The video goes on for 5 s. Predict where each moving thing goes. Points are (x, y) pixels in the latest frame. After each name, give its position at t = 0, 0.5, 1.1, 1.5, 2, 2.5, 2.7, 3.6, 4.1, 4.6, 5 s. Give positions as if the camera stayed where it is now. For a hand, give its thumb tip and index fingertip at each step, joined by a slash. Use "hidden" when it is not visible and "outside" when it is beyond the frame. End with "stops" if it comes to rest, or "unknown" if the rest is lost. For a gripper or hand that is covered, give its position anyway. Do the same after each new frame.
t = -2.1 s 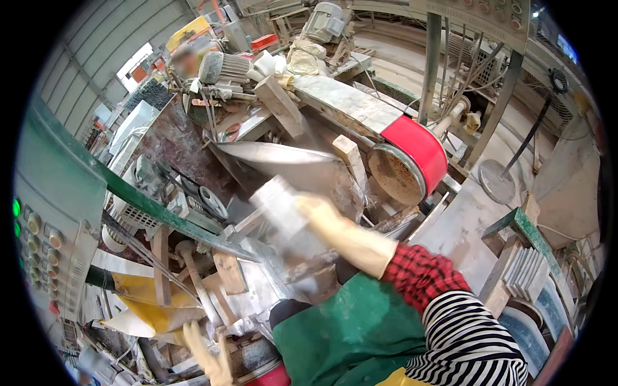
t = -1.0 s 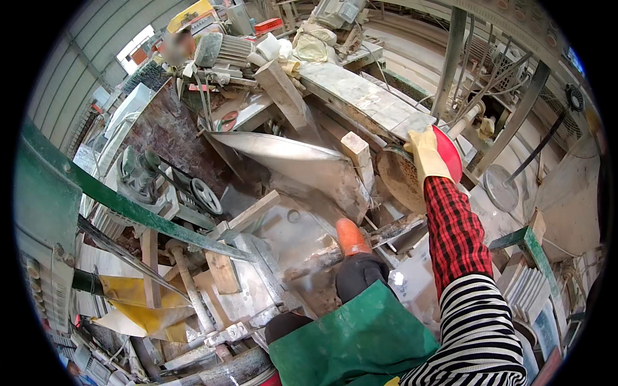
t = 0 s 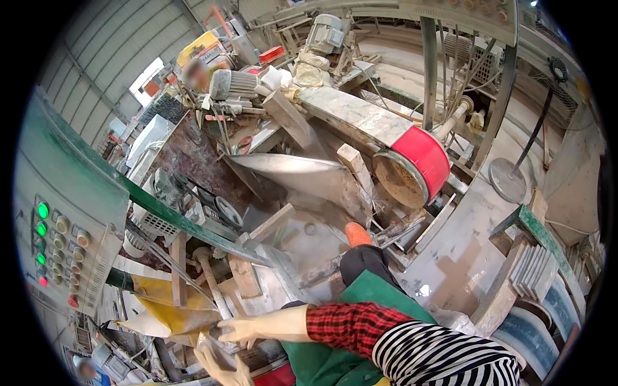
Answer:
small white marble-look tile: (215, 348) (359, 156) (410, 134) (404, 134) (385, 135) stops
left hand: (231, 358)/(206, 348) (218, 370)/(202, 364) (228, 385)/(216, 385) (228, 383)/(217, 383) (215, 383)/(206, 385) outside (218, 384)/(211, 385) (222, 380)/(214, 383) (226, 379)/(216, 381) (228, 376)/(218, 378) (231, 375)/(220, 377)
right hand: (226, 338)/(218, 327) (360, 170)/(376, 151) (410, 154)/(413, 146) (401, 146)/(407, 140) (306, 250)/(307, 245) (312, 254)/(314, 255) (315, 254)/(315, 252) (314, 254)/(312, 251) (316, 260)/(313, 254) stops

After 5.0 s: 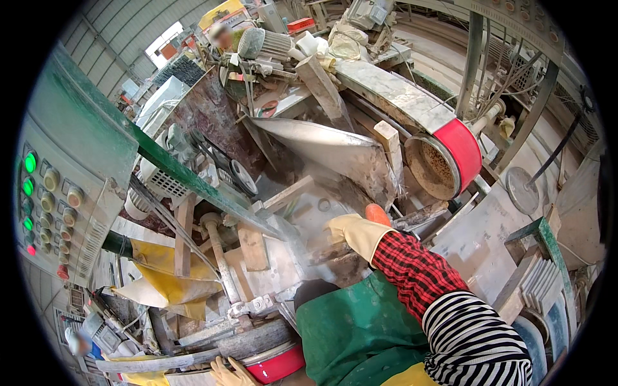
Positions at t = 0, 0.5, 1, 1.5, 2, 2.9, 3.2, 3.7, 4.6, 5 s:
small white marble-look tile: (193, 380) (194, 380) (196, 382) (198, 381) (201, 383) (199, 385) (200, 383) (292, 304) (435, 120) (445, 121)
left hand: (230, 358)/(218, 358) (236, 358)/(221, 356) (238, 356)/(223, 352) (243, 355)/(229, 352) (250, 355)/(233, 352) (252, 362)/(231, 358) (251, 365)/(232, 361) (242, 355)/(217, 345) (218, 364)/(205, 363) (222, 366)/(209, 364)
right hand: (331, 239)/(330, 234) (331, 240)/(326, 233) (330, 242)/(322, 231) (331, 242)/(322, 231) (329, 241)/(322, 232) (328, 236)/(323, 228) (327, 243)/(319, 232) (266, 261)/(258, 249) (434, 127)/(448, 121) (434, 137)/(435, 140)

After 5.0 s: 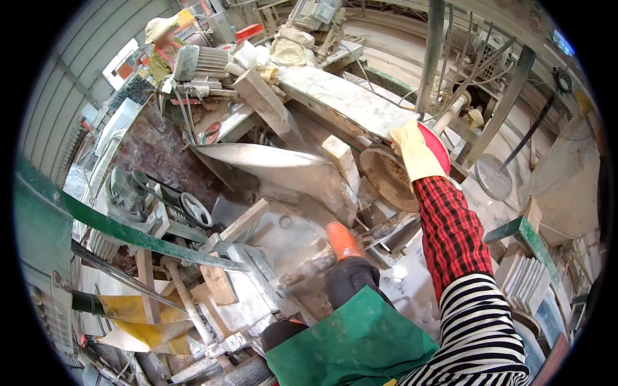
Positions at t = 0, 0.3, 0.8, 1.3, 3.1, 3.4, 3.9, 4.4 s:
small white marble-look tile: (400, 126) (380, 127) stops
small white marble-look tile: hidden hidden outside (389, 149) (396, 159) stops
left hand: outside outside (223, 379)/(186, 372) outside outside outside outside outside
right hand: (389, 143)/(391, 145) (293, 195)/(292, 185) (199, 371)/(183, 350) (384, 150)/(397, 136) (290, 269)/(290, 272) (291, 277)/(297, 276) (289, 282)/(292, 278) (285, 286)/(279, 277)

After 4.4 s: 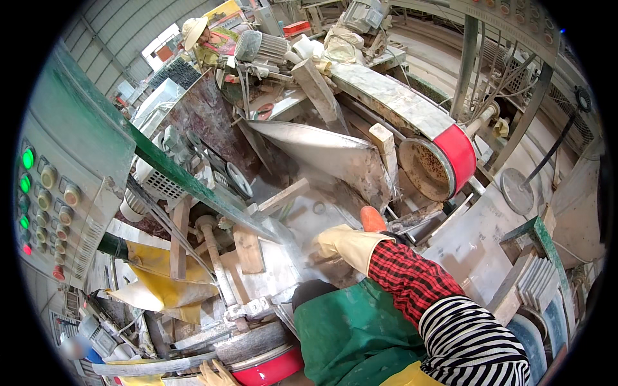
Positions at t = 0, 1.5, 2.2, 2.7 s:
left hand: (220, 369)/(207, 361) (224, 360)/(215, 360) (227, 357)/(220, 357) (231, 357)/(221, 355)

